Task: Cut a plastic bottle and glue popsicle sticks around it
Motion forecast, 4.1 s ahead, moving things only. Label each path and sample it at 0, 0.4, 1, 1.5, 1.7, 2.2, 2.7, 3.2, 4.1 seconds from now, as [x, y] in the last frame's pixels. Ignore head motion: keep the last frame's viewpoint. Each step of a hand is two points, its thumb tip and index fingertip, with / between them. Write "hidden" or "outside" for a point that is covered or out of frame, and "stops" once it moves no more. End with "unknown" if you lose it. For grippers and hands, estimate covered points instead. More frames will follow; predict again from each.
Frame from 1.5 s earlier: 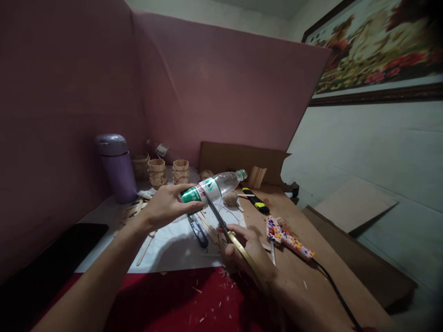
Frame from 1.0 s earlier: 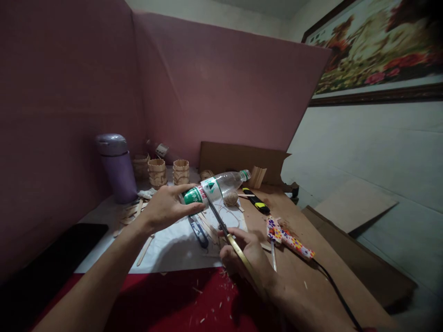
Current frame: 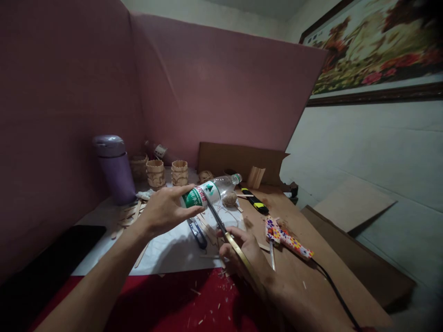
plastic bottle with green label: [197, 196] [197, 196] [198, 198] [198, 199] [199, 199] [201, 195] [220, 216] [224, 217] [223, 221]
gold-handled scissors: [226, 234] [226, 234] [227, 233] [226, 232] [226, 232] [231, 227] [244, 221] [244, 221] [239, 224]
clear plastic bottle top section: [224, 185] [223, 185] [225, 185] [224, 185] [224, 186] [221, 220] stops
left hand: [204, 208]/[198, 189] [205, 207]/[200, 189] [203, 210]/[198, 185] [205, 210]/[197, 185] [207, 210]/[198, 185] [208, 211]/[204, 185] [218, 224]/[221, 192] [217, 201]/[216, 204] [211, 208]/[198, 221]
right hand: [217, 247]/[215, 240] [215, 248]/[220, 244] [222, 242]/[216, 239] [215, 243]/[221, 242] [212, 244]/[222, 243] [234, 226]/[221, 230] [225, 232]/[232, 212] [222, 235]/[234, 210] [222, 236]/[232, 214]

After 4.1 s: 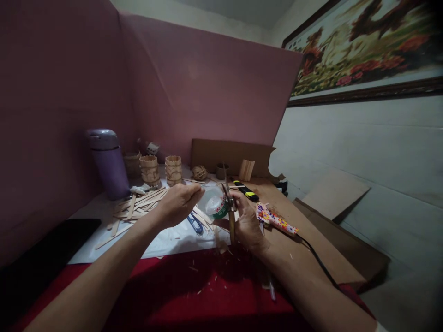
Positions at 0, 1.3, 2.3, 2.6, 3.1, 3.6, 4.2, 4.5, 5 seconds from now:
plastic bottle with green label: [216, 204] [217, 208] [216, 206] [217, 211] [216, 203] [199, 188] [199, 193] [199, 188] [194, 188]
gold-handled scissors: [230, 206] [237, 203] [237, 203] [236, 204] [239, 202] [233, 198] [229, 205] stops
left hand: [205, 192]/[193, 204] [202, 187]/[212, 180] [216, 191]/[208, 200] [209, 181]/[207, 190] [227, 198]/[226, 192] [210, 191]/[204, 183] [205, 198]/[206, 188] [205, 189]/[208, 186] [199, 187]/[201, 185]
right hand: [216, 217]/[225, 197] [224, 219]/[219, 200] [228, 216]/[217, 200] [220, 220]/[217, 201] [227, 214]/[220, 188] [219, 212]/[227, 189] [221, 214]/[225, 191] [220, 214]/[224, 189] [218, 217]/[223, 192]

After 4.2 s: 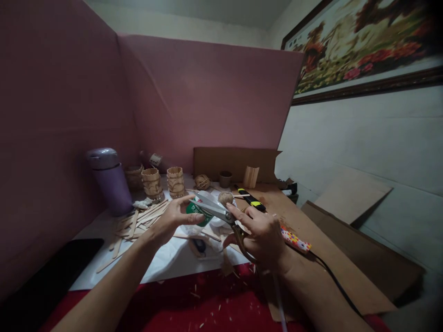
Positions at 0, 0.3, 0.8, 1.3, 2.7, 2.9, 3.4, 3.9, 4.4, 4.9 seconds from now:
plastic bottle with green label: [199, 210] [199, 206] [194, 205] [195, 205] [220, 231] [214, 222] [220, 230] [219, 230] [219, 230] [216, 228]
gold-handled scissors: [232, 221] [234, 219] [232, 220] [233, 221] [244, 212] [254, 205] [247, 211] [243, 212] [243, 213] [249, 204]
left hand: [205, 217]/[207, 204] [204, 208]/[209, 202] [199, 205]/[202, 200] [200, 206]/[204, 203] [227, 249]/[227, 232] [225, 241]/[220, 224] [232, 249]/[228, 224] [230, 249]/[226, 227] stops
right hand: [224, 232]/[227, 205] [222, 233]/[226, 204] [221, 235]/[226, 206] [222, 236]/[227, 207] [234, 219]/[235, 207] [238, 211]/[240, 202] [231, 219]/[235, 207] [228, 221]/[233, 208] [232, 224]/[232, 210] [234, 219]/[237, 206]

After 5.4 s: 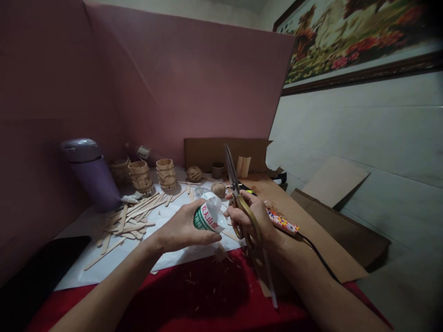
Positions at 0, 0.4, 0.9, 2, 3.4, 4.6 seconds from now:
plastic bottle with green label: [206, 218] [184, 195] [178, 194] [175, 191] [180, 193] [178, 194]
gold-handled scissors: [238, 196] [227, 206] [222, 213] stops
left hand: [221, 237]/[214, 219] [202, 203]/[193, 191] [196, 206]/[188, 193] [192, 199]/[184, 189] [195, 204]/[186, 182] [193, 207]/[188, 183]
right hand: [225, 211]/[227, 199] [220, 215]/[218, 211] [219, 226]/[211, 219] [211, 226]/[212, 217] [211, 227]/[214, 225] [211, 229]/[216, 225]

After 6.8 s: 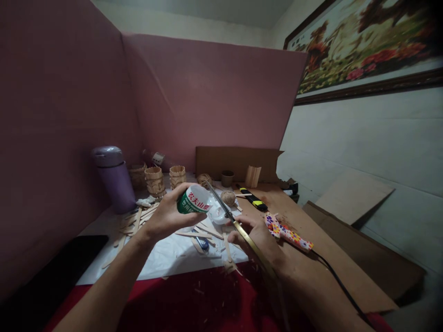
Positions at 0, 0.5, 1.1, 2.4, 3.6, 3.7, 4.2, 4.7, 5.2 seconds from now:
plastic bottle with green label: [192, 201] [217, 228] [219, 233] [219, 230] [221, 229] [221, 229] [222, 231] [217, 224] [194, 203]
gold-handled scissors: [234, 221] [248, 212] [249, 211] [252, 214] [252, 210] [252, 210] [252, 211] [255, 212] [234, 221]
left hand: [207, 214]/[202, 193] [226, 247]/[225, 221] [228, 250]/[231, 227] [218, 213]/[229, 213] [229, 239]/[229, 220] [229, 239]/[229, 220] [227, 236]/[229, 224] [221, 225]/[225, 218] [199, 204]/[202, 191]
right hand: [222, 236]/[226, 232] [232, 223]/[233, 209] [234, 225]/[236, 210] [233, 230]/[233, 211] [235, 223]/[236, 207] [235, 224]/[236, 208] [236, 223]/[236, 208] [235, 219]/[237, 204] [222, 238]/[229, 209]

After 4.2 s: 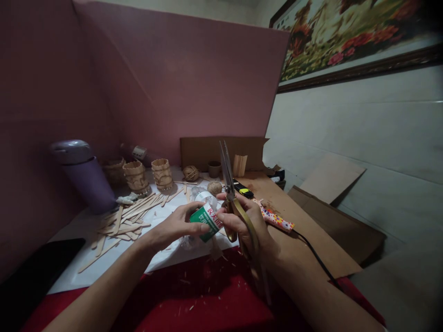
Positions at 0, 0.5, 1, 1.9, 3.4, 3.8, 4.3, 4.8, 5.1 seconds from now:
plastic bottle with green label: [204, 222] [199, 216] [174, 196] [171, 197] [203, 208] [205, 222] [201, 222] [205, 221] [204, 217]
gold-handled scissors: [233, 199] [236, 200] [218, 211] [218, 212] [230, 201] [229, 203] [231, 198] [233, 199] [229, 202]
left hand: [209, 227]/[212, 214] [203, 216]/[209, 209] [178, 197]/[183, 184] [168, 198]/[180, 186] [207, 216]/[205, 194] [217, 246]/[219, 208] [211, 242]/[212, 220] [212, 237]/[213, 212] [210, 227]/[208, 203]
right hand: [216, 213]/[218, 198] [215, 209]/[219, 194] [205, 229]/[212, 200] [206, 230]/[213, 200] [214, 208]/[218, 199] [220, 212]/[217, 199] [218, 212]/[218, 196] [219, 210]/[220, 197] [214, 212]/[218, 199]

